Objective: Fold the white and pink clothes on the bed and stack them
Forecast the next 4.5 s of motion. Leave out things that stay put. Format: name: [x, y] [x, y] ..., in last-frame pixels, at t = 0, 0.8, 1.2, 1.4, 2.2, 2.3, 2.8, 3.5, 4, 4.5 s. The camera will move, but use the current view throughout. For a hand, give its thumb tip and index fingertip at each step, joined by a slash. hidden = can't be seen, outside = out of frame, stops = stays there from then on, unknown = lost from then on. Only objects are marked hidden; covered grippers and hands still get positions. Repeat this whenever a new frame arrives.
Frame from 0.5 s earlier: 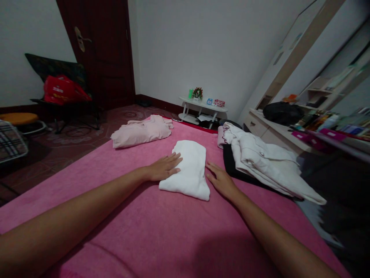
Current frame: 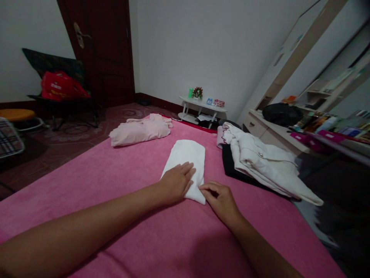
white garment: [187, 166] [185, 165] [190, 156] [197, 140] [279, 161] [277, 160] [272, 160] stops
left hand: [193, 181]/[196, 172] [170, 147]/[182, 154] [154, 138]/[163, 143] [153, 139]/[163, 143] [166, 144]/[170, 147] [167, 144]/[171, 148] [170, 146]/[173, 149] [173, 150]/[175, 152] [144, 135]/[139, 122] [123, 134]/[118, 125]
right hand: [203, 189]/[198, 190] [182, 195]/[178, 177] [194, 150]/[191, 151] [206, 128]/[205, 130] [304, 156]/[308, 158] [302, 161]/[303, 157] [278, 150]/[280, 143] [214, 154]/[211, 146] [190, 170]/[189, 162] [192, 168]/[189, 162]

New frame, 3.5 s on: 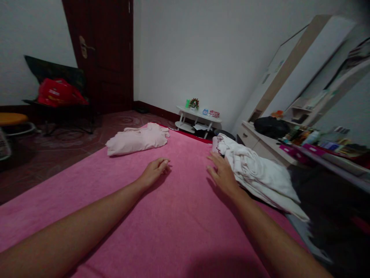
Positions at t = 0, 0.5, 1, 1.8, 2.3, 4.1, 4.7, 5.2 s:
light pink T-shirt: [139, 140] [139, 140] [141, 138] [158, 185] [158, 183] [169, 195] [176, 194] [180, 196]
left hand: [169, 161]/[171, 162] [141, 146]/[137, 133] [120, 143]/[116, 135] [208, 236]/[213, 237] [144, 169]/[147, 154] [165, 171]/[164, 159] [162, 163]/[161, 162] [164, 174]/[166, 159]
right hand: [209, 166]/[206, 157] [186, 181]/[185, 172] [187, 179]/[185, 173] [196, 184]/[195, 175] [180, 221]/[178, 181] [201, 180]/[206, 172] [256, 171]/[248, 167] unknown

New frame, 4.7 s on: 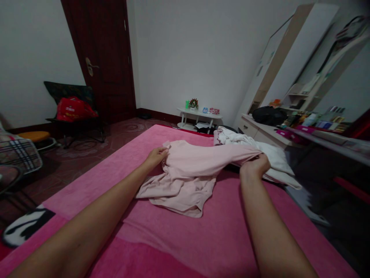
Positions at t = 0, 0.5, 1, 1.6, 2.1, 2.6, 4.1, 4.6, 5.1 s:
light pink T-shirt: [185, 174] [189, 176] [178, 180] [186, 182] [180, 151] [178, 150] [185, 180] [184, 198] [184, 198]
left hand: [171, 152]/[170, 152] [174, 160]/[174, 150] [155, 152]/[158, 150] [163, 154]/[165, 151] [164, 155]/[166, 147] [157, 167]/[160, 160] [130, 199]/[132, 202] [186, 161]/[188, 163] [187, 170]/[190, 161]

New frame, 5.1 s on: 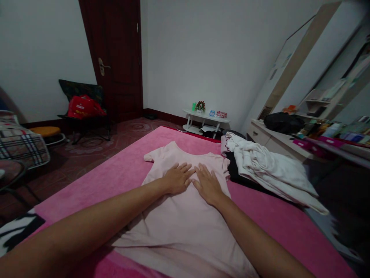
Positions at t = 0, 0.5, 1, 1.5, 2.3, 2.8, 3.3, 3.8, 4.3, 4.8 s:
light pink T-shirt: [186, 212] [186, 212] [177, 201] [178, 200] [178, 202] [179, 201] [179, 201] [188, 199] [189, 196] [187, 203]
left hand: [192, 180]/[196, 170] [192, 199]/[195, 185] [149, 149]/[150, 146] [172, 155]/[170, 152] [153, 149]/[153, 145] [190, 148]/[188, 143] [191, 149]/[193, 150] [204, 177]/[209, 168] [206, 178]/[211, 171] [189, 161]/[186, 155]
right hand: [194, 180]/[196, 168] [177, 160]/[180, 153] [175, 165]/[180, 156] [175, 165]/[180, 156] [176, 165]/[180, 157] [177, 165]/[180, 157] [184, 168]/[183, 166] [221, 165]/[223, 157] [211, 155]/[210, 153] [205, 159]/[207, 155]

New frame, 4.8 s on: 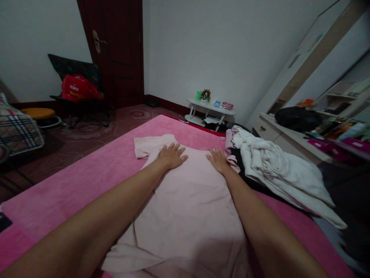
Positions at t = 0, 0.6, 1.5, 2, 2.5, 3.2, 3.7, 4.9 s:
light pink T-shirt: [186, 202] [186, 202] [182, 213] [187, 215] [193, 162] [189, 171] [189, 171] [189, 175]
left hand: [189, 156]/[186, 149] [161, 189]/[170, 170] [126, 227]/[146, 220] unknown
right hand: [208, 154]/[210, 149] [213, 177]/[212, 166] [236, 254]/[221, 233] [223, 257]/[212, 253] [228, 164]/[225, 163] [210, 154]/[212, 142] [206, 163]/[208, 155] [240, 211]/[233, 207]

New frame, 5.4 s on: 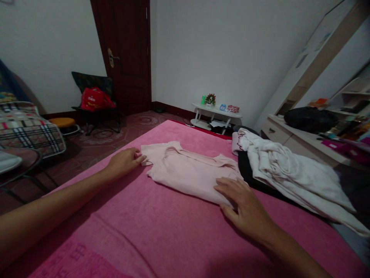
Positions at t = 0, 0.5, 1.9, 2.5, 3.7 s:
light pink T-shirt: [192, 173] [195, 171] [222, 179] [229, 182] [226, 185]
left hand: [146, 156]/[140, 157] [161, 159]/[155, 169] [209, 165]/[212, 164] [224, 190]/[227, 183] [223, 192]/[220, 173]
right hand: [223, 203]/[214, 188] [193, 191]/[191, 178] [232, 167]/[240, 153] [245, 188]/[243, 172] [217, 158]/[213, 157]

